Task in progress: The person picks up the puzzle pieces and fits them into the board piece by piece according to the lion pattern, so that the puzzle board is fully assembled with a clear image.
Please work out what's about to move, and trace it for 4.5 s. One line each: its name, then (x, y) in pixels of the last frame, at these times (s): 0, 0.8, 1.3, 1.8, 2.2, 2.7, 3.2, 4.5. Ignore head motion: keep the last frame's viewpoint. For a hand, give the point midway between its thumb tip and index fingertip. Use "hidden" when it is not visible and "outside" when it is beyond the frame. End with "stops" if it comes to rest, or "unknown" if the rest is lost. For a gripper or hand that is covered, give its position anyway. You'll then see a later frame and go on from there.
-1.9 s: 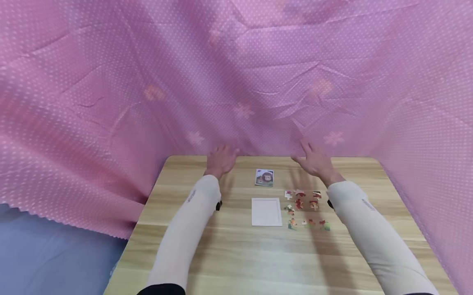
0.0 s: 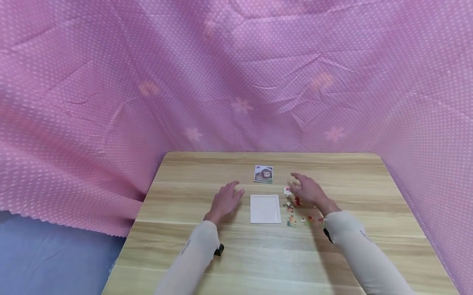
white puzzle piece with pink mark: (287, 191) (287, 191) (287, 189) (286, 188) (286, 188) (286, 188) (282, 186) (264, 199)
left hand: (238, 185) (244, 201) (249, 206) (250, 209) (250, 209) (249, 209) (250, 207) (252, 212)
right hand: (287, 180) (287, 188) (285, 189) (284, 189) (284, 189) (283, 188) (280, 187) (262, 198)

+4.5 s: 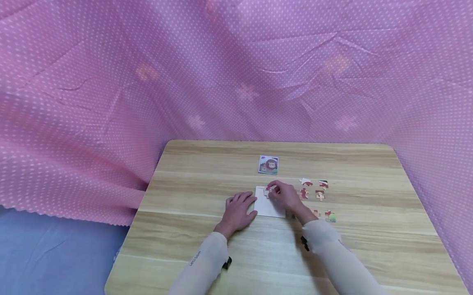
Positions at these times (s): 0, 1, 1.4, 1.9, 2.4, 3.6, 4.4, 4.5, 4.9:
right hand: (265, 190) (260, 188) (260, 191) (259, 191) (271, 186) (298, 175) (303, 179) stops

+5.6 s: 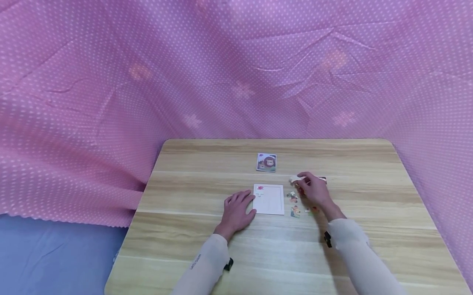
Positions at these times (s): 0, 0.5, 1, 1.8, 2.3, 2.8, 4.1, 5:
white puzzle piece with red-brown mane: (296, 179) (288, 182) (277, 186) (269, 190) stops
right hand: (294, 178) (285, 181) (276, 185) (268, 188) (266, 188) (266, 188) (264, 190) (266, 187)

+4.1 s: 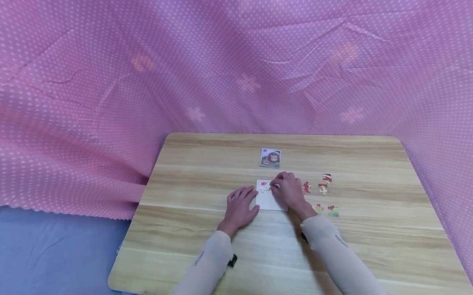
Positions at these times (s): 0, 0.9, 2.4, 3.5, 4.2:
right hand: (268, 186) (270, 183) (315, 183) (327, 178) (327, 178)

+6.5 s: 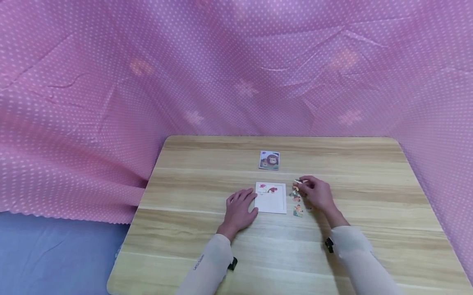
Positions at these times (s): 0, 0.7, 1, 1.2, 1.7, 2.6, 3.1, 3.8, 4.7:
puzzle piece with dark corner and red mane: (299, 183) (290, 192) (286, 196) stops
right hand: (295, 182) (287, 192) (284, 195) (283, 195) (280, 194) (277, 197) (278, 197) (291, 197) (295, 202)

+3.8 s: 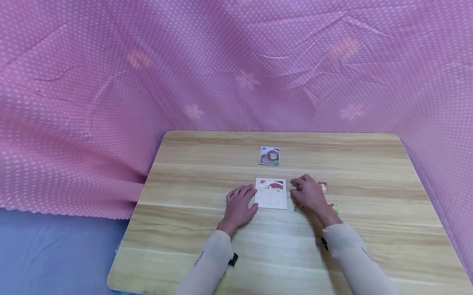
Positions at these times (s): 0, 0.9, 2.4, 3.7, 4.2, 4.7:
green and white puzzle piece: hidden (294, 190) (289, 185) (265, 189) (261, 191) (261, 191)
right hand: (288, 186) (291, 191) (286, 183) (265, 189) (260, 189) (260, 189)

